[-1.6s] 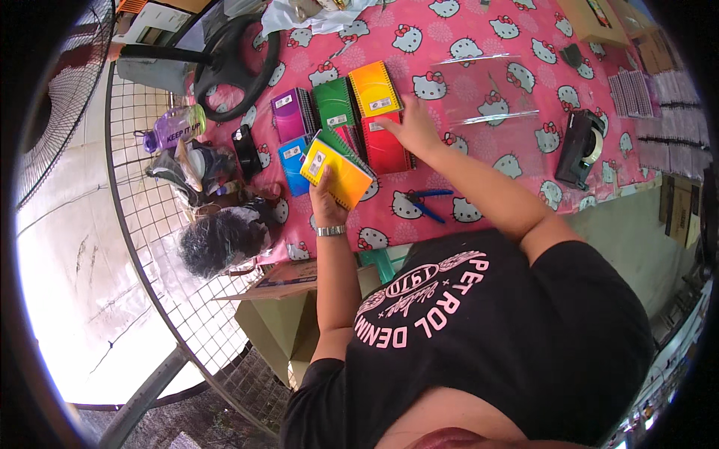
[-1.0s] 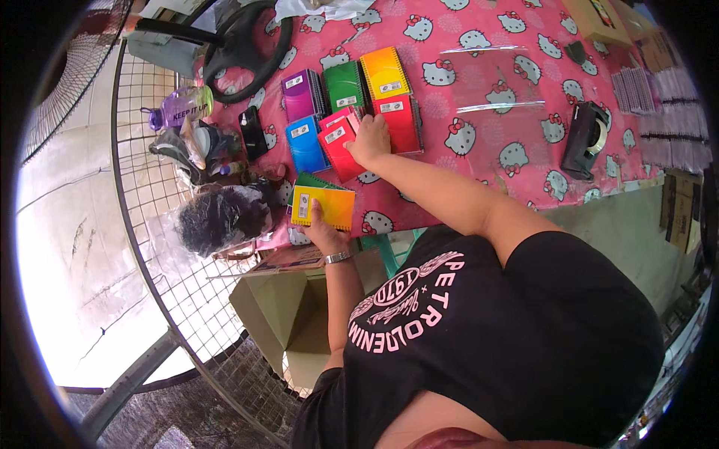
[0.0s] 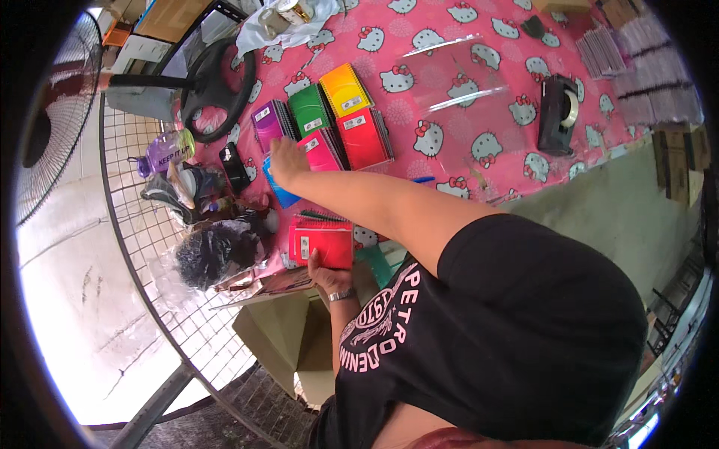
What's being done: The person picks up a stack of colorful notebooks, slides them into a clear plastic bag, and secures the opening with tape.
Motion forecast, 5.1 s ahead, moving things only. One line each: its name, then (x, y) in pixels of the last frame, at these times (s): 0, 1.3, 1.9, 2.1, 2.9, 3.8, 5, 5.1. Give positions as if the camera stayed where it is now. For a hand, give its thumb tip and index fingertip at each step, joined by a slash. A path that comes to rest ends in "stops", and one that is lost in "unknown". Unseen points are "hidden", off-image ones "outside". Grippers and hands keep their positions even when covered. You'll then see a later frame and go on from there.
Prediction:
stack of colorful spiral notebooks: (322, 242) (443, 130) (479, 116) (474, 122) (480, 119) (464, 94) (474, 92) (474, 92)
left hand: (314, 251)/(316, 239) (427, 139)/(412, 114) (465, 143)/(455, 104) (464, 146)/(454, 111) (456, 151)/(459, 121) (437, 91)/(430, 96) (446, 156)/(446, 156) (444, 154)/(444, 152)
right hand: (277, 154)/(279, 148) (443, 157)/(445, 113) (470, 141)/(482, 107) (467, 145)/(477, 113) (450, 159)/(460, 103) (467, 81)/(477, 104) (487, 157)/(491, 149) (487, 153)/(491, 147)

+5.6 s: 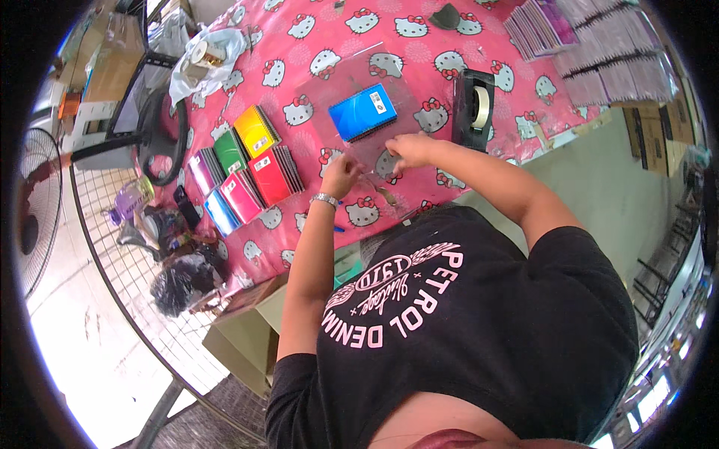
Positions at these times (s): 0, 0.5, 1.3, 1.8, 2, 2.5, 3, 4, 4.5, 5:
stack of colorful spiral notebooks: (363, 113) (363, 113) (363, 113) (363, 113) (363, 113) (363, 113) (363, 113) (376, 105) (367, 107) (365, 109)
clear plastic wrapper: (368, 123) (369, 117) (367, 103) (363, 101) (364, 100) (363, 96) (361, 101) (381, 105) (373, 105) (369, 107)
left hand: (357, 168)/(353, 167) (340, 138)/(348, 139) (349, 153)/(347, 151) (393, 149)/(378, 121) (394, 149)/(378, 120) (399, 151)/(384, 117) (372, 134)/(372, 113) (362, 116)/(362, 103) (364, 120)/(359, 118) (364, 125)/(359, 108)
right hand: (399, 166)/(398, 158) (402, 162)/(398, 156) (392, 140)/(386, 130) (388, 105)/(390, 101) (364, 94)/(359, 84) (353, 66)/(356, 66) (356, 74)/(350, 72) (366, 156)/(369, 127) (416, 125)/(430, 108) (475, 173)/(474, 178)

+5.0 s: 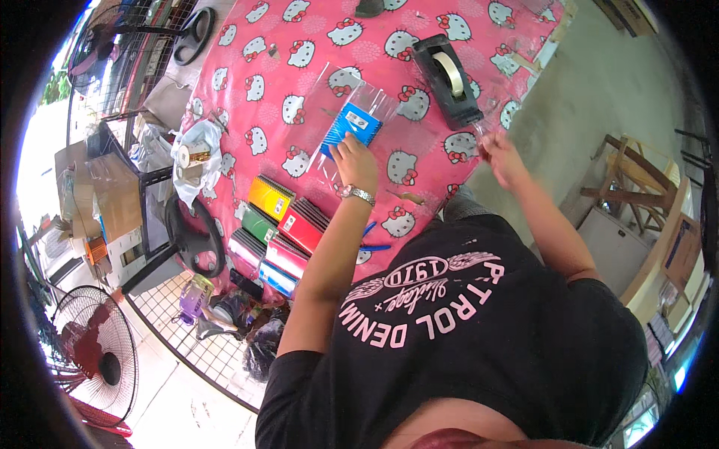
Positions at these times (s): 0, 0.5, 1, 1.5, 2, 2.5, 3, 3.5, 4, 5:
stack of colorful spiral notebooks: (351, 131) (352, 131) (354, 129) (357, 146) (375, 169) (378, 172) (372, 166) (379, 163) (379, 162) (364, 181)
clear plastic wrapper: (352, 129) (353, 130) (355, 128) (357, 151) (375, 168) (378, 165) (371, 162) (382, 160) (382, 159) (365, 179)
left hand: (359, 145)/(346, 133) (366, 149)/(358, 138) (372, 163)/(358, 151) (297, 130)/(332, 139) (352, 166)/(361, 149) (361, 173)/(368, 157) (370, 175)/(364, 169) (369, 172)/(360, 152) (368, 169)/(365, 152) (373, 195)/(351, 173)
right hand: (483, 136)/(483, 141) (365, 137)/(364, 127) (369, 119)/(370, 100) (387, 125)/(377, 141) (401, 165)/(383, 143) (391, 167)/(384, 158) (382, 167)/(387, 162) (473, 108)/(473, 111) (389, 145)/(394, 141) (399, 184)/(369, 148)

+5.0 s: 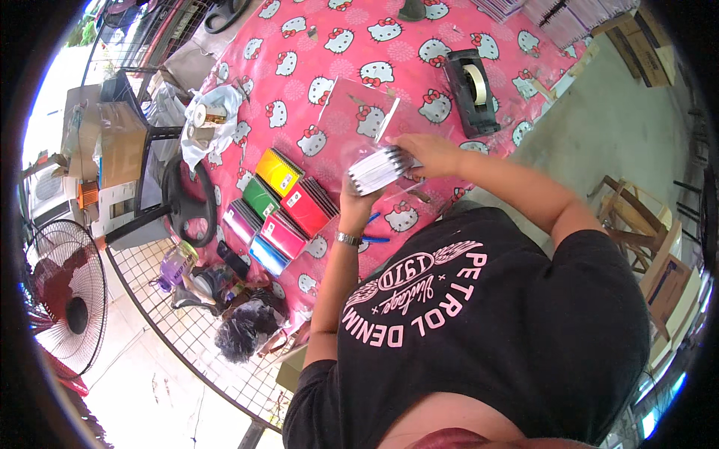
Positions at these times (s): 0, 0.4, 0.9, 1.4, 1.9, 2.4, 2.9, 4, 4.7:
stack of colorful spiral notebooks: (377, 169) (380, 167) (383, 170) (380, 168) (382, 170) (379, 163) (377, 166) (369, 122) outside
clear plastic wrapper: (377, 169) (380, 167) (382, 167) (378, 165) (381, 167) (379, 162) (379, 166) (369, 122) outside
left hand: (382, 186)/(364, 162) (350, 179)/(347, 156) (373, 164)/(373, 159) (366, 168)/(365, 155) (375, 191)/(376, 174) (373, 175)/(363, 173) (372, 174)/(364, 156) (400, 192)/(377, 178) (366, 235)/(356, 226)
right hand: (409, 179)/(386, 140) (394, 153)/(385, 139) (383, 162)/(375, 153) (384, 159)/(381, 152) (400, 182)/(396, 173) (396, 155)/(397, 147) (492, 150)/(493, 153) (384, 137)/(385, 101) outside

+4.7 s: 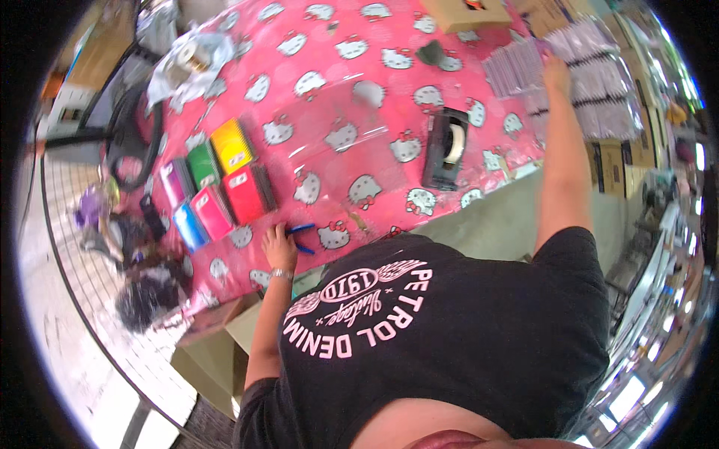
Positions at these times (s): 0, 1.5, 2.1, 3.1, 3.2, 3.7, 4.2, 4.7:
stack of colorful spiral notebooks: hidden hidden (186, 174) (214, 219) (225, 229) (267, 260) (237, 276) (225, 265)
blue-handled pliers: (298, 236) (315, 210) stops
left hand: (291, 236)/(285, 225) (181, 184)/(176, 186) (170, 174)/(175, 170) (200, 223)/(202, 214) (205, 233)/(212, 222) (260, 264)/(259, 254) (228, 280)/(226, 276) (211, 284)/(215, 263)
right hand: (545, 58)/(547, 53) (218, 158)/(235, 149) (186, 177)/(194, 158) (239, 138)/(249, 125) (225, 154)/(218, 149) (265, 189)/(276, 168) (228, 211)/(237, 191) (201, 249)/(197, 213)

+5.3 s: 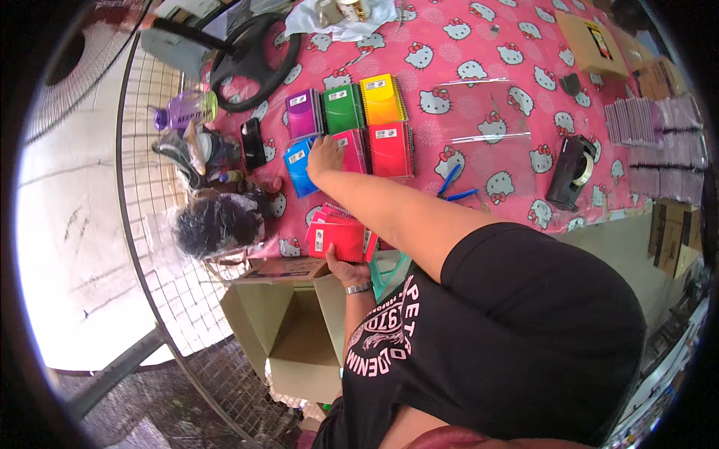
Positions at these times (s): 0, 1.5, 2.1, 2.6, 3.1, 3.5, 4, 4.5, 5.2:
stack of colorful spiral notebooks: (340, 237) (487, 164) (488, 136) stops
left hand: (330, 245)/(337, 232) (486, 179)/(486, 144) (474, 127)/(468, 119) (462, 128)/(457, 131) (430, 188)/(423, 185) (438, 193)/(431, 182) (439, 143)/(437, 134) (495, 180)/(494, 149) (482, 134)/(481, 116)
right hand: (316, 150)/(320, 142) (491, 176)/(504, 150) (510, 139)/(507, 134) (500, 136)/(504, 136) (468, 200)/(472, 191) (474, 180)/(472, 175) (523, 149)/(523, 139) (483, 92)/(481, 84) (494, 117)/(492, 115)

